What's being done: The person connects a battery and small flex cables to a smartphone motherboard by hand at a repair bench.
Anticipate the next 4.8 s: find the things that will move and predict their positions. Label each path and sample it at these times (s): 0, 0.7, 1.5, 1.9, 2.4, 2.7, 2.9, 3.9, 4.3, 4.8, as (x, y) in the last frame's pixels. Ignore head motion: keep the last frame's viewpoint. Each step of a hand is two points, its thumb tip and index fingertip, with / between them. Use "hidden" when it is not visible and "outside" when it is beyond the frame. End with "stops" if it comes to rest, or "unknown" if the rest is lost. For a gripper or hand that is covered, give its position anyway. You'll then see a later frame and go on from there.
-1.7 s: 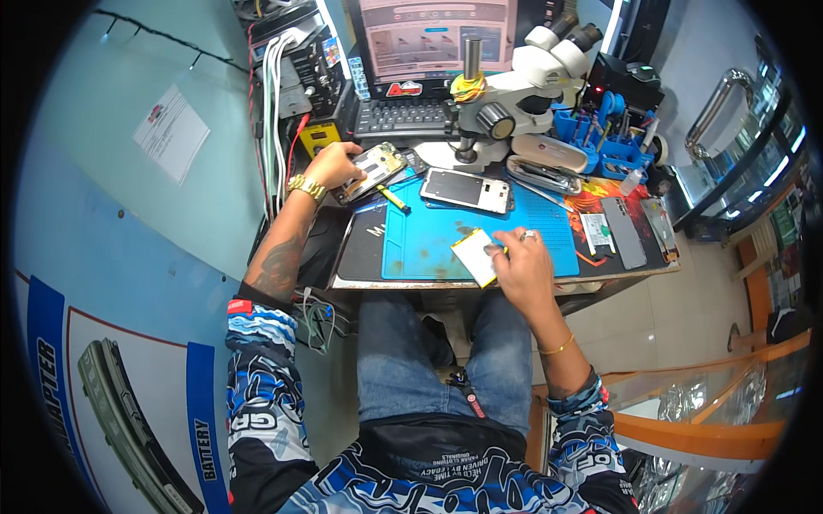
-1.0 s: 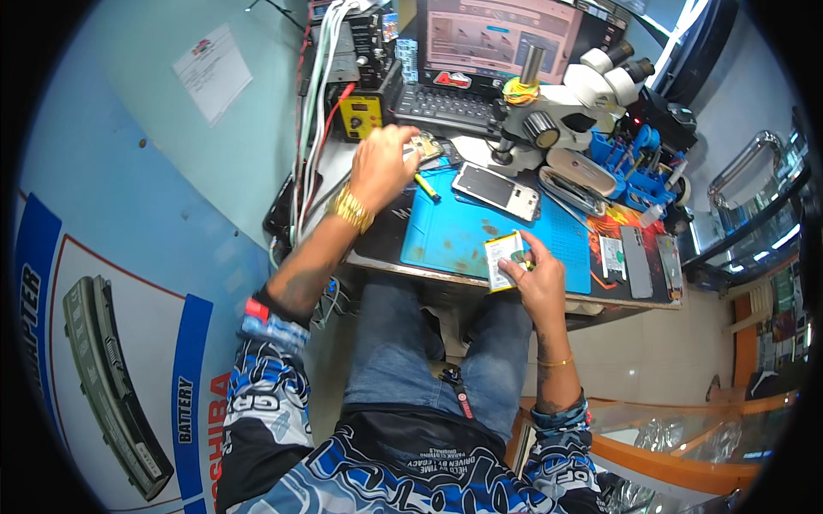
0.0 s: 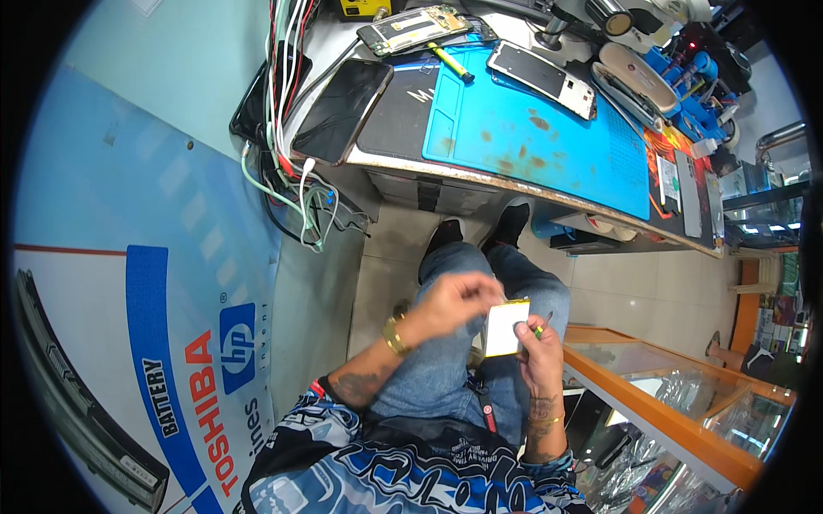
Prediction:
silver phone battery with yellow edges: (507, 328) (550, 344) (550, 343) (548, 344) (540, 337) (549, 339) stops
small yellow-green screwdriver: (540, 330) (569, 347) (569, 346) (567, 345) (561, 339) (569, 342) stops
plastic drawer with glue tube and phones: (431, 190) (435, 180) (422, 213) (424, 208) (436, 186) hidden hidden hidden hidden hidden
clear plastic drawer with small parts: hidden hidden hidden hidden (440, 206) (431, 199) (423, 214) stops
left hand: (486, 286)/(494, 279) (416, 169)/(415, 174) (425, 242)/(420, 253) (425, 239)/(409, 250) (415, 195)/(414, 187) (415, 204)/(419, 202) (412, 239)/(419, 238) (437, 239)/(429, 229) (433, 235)/(430, 232) (398, 204)/(399, 204)
right hand: (519, 324)/(516, 322) (560, 342)/(557, 338) (562, 340)/(558, 336) (559, 340)/(557, 336) (552, 334)/(551, 330) (559, 336)/(557, 332) stops

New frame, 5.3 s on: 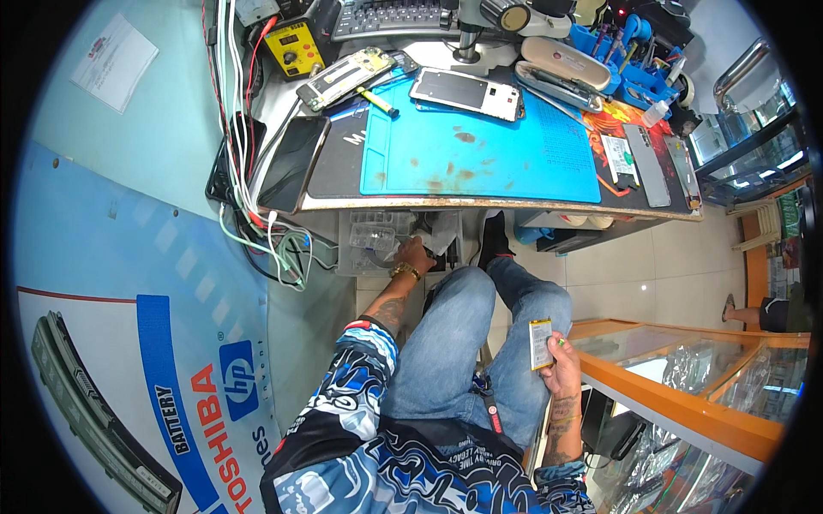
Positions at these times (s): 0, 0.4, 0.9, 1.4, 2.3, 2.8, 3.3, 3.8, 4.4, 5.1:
silver phone battery with yellow edges: (541, 343) (539, 342) (540, 338) (534, 339) (523, 300) (523, 238) (469, 253) (471, 261) (483, 253) (512, 254)
black circuit board with gold logo: hidden (425, 248) (422, 253) (424, 252) (401, 279) (442, 174) (441, 173) (441, 173) (441, 173) (433, 176)
small yellow-green screwdriver: (561, 342) (561, 340) hidden hidden hidden hidden (488, 254) (491, 257) (513, 261) (535, 266)
left hand: (435, 264)/(420, 244) (424, 267)/(404, 246) (407, 260)/(412, 266) (412, 275)/(409, 258) (379, 330)/(367, 280) (412, 227)/(402, 175) (440, 266)/(443, 245) (438, 270)/(439, 265) (445, 253)/(450, 259) (442, 156)/(426, 143)
right hand: (552, 338)/(549, 334) (552, 336)/(547, 330) (551, 331)/(548, 325) (543, 331)/(541, 324) (546, 289)/(510, 282) (561, 234)/(494, 223) (449, 299)/(472, 220) (452, 306)/(473, 228) (464, 287)/(497, 213) (487, 288)/(516, 228)

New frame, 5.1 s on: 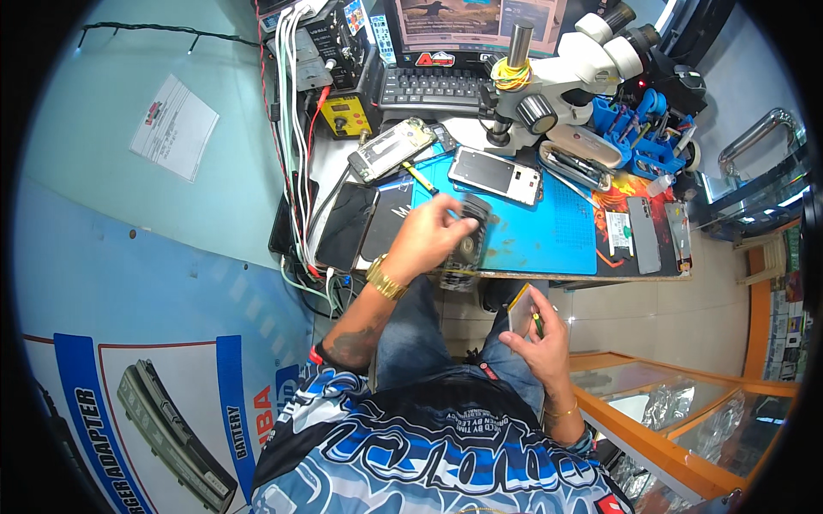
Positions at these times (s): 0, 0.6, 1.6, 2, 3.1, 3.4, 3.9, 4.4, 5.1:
silver phone battery with yellow edges: (521, 312) (534, 291) (513, 262) (545, 274) (520, 288) (491, 287) (485, 282) (482, 272) (478, 257)
black circuit board with gold logo: (464, 244) (474, 262) (473, 267) (471, 265) (468, 245) stops
small yellow-green screwdriver: (538, 323) (552, 303) (526, 260) (563, 287) (537, 300) (506, 293) (498, 286) (496, 275) (492, 260)
left hand: (473, 230)/(460, 215) (444, 282)/(452, 288) (458, 307)/(432, 246) (449, 300)/(437, 243) (495, 222)/(509, 207) (480, 221)/(482, 204) (440, 276)/(437, 239) (441, 279)/(439, 260) (443, 287)/(430, 255)
right hand: (499, 337)/(527, 290) (513, 309)/(546, 267) (501, 284)/(521, 233) (525, 296)/(547, 248) (496, 310)/(530, 257) (477, 308)/(499, 258) (471, 303)/(492, 253) unknown

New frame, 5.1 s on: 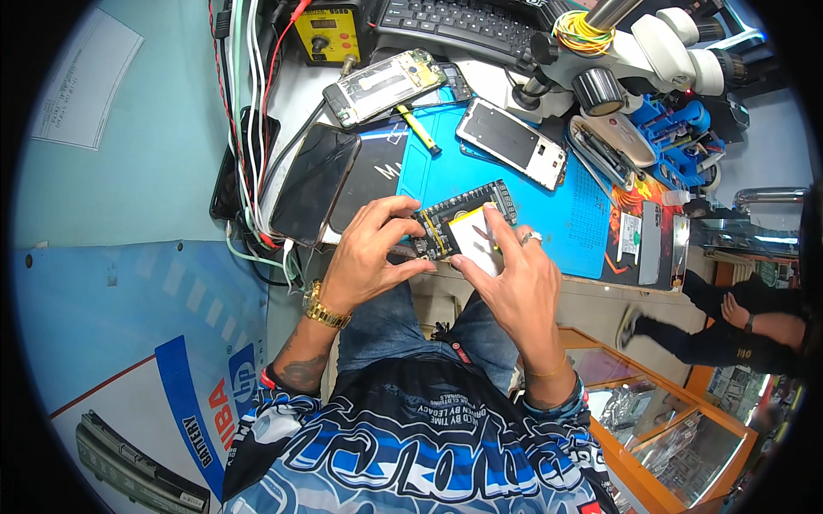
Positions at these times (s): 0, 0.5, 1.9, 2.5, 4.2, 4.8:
silver phone battery with yellow edges: (477, 240) (464, 233) (463, 232) (465, 232) (472, 219) (471, 215)
left hand: (427, 268)/(417, 229) (431, 270)/(424, 219) (429, 268)/(428, 215) (429, 267)/(429, 211) (440, 269)/(419, 235) (438, 269)/(420, 235)
right hand: (458, 263)/(492, 209) (448, 255)/(478, 201) (449, 257)/(476, 205) (450, 258)/(477, 206) (465, 248)/(445, 207) (459, 244)/(450, 205)

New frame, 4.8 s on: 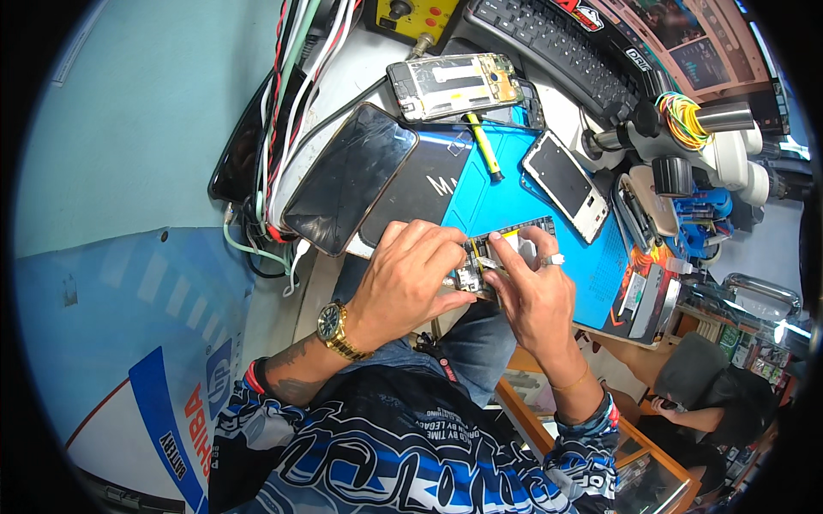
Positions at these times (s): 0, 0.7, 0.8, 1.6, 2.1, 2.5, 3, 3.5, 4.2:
silver phone battery with yellow edges: (511, 251) (512, 252) (511, 252) (516, 245) (511, 251) (511, 258) (506, 265) (504, 272) (510, 264)
left hand: (463, 298)/(457, 263) (465, 297)/(457, 262) (465, 299)/(457, 262) (463, 297)/(454, 265) (469, 296)/(458, 255) (470, 296)/(459, 255) (471, 295)/(457, 258) (469, 294)/(460, 248) (471, 267)/(467, 234)
right hand: (488, 276)/(493, 236) (487, 277)/(489, 239) (486, 277)/(488, 238) (481, 281)/(485, 237) (484, 273)/(490, 234) (487, 264)/(493, 236) (485, 262)/(487, 235) (489, 260)/(485, 234) (516, 252)/(521, 221)

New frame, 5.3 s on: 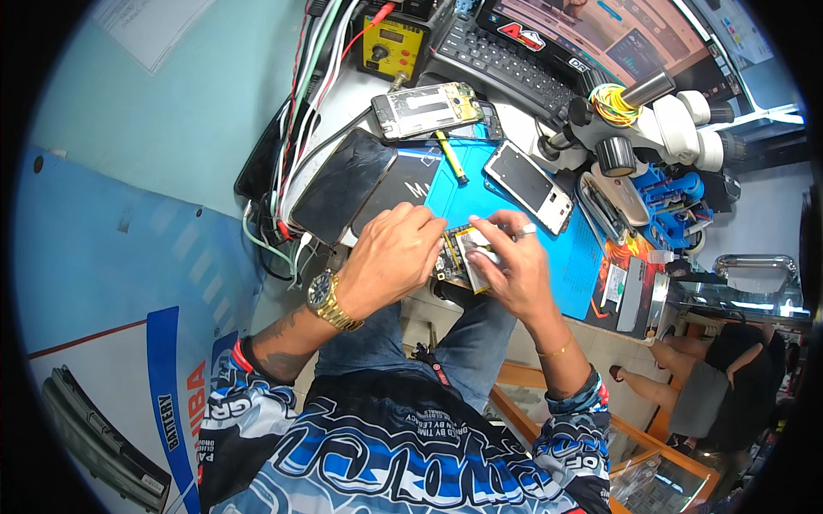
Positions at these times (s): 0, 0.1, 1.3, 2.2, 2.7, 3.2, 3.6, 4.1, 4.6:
black circuit board with gold logo: (458, 254) (455, 253) (450, 253) (457, 249) (458, 250) (457, 254) (457, 257) (454, 266) (451, 269)
left hand: (436, 244)/(443, 226) (436, 243)/(442, 222) (441, 280)/(447, 224) (443, 233)/(451, 220) (452, 225)/(453, 220) (460, 231)/(454, 225) (457, 231)/(453, 227) (456, 238)/(451, 237) (456, 239)/(451, 239)
right hand: (472, 254)/(473, 222) (492, 249)/(494, 222) (463, 248)/(470, 226) (470, 248)/(480, 227) (471, 248)/(482, 226) (471, 249)/(486, 227) (471, 250)/(485, 229) (464, 257)/(468, 239) (463, 255)/(466, 246)

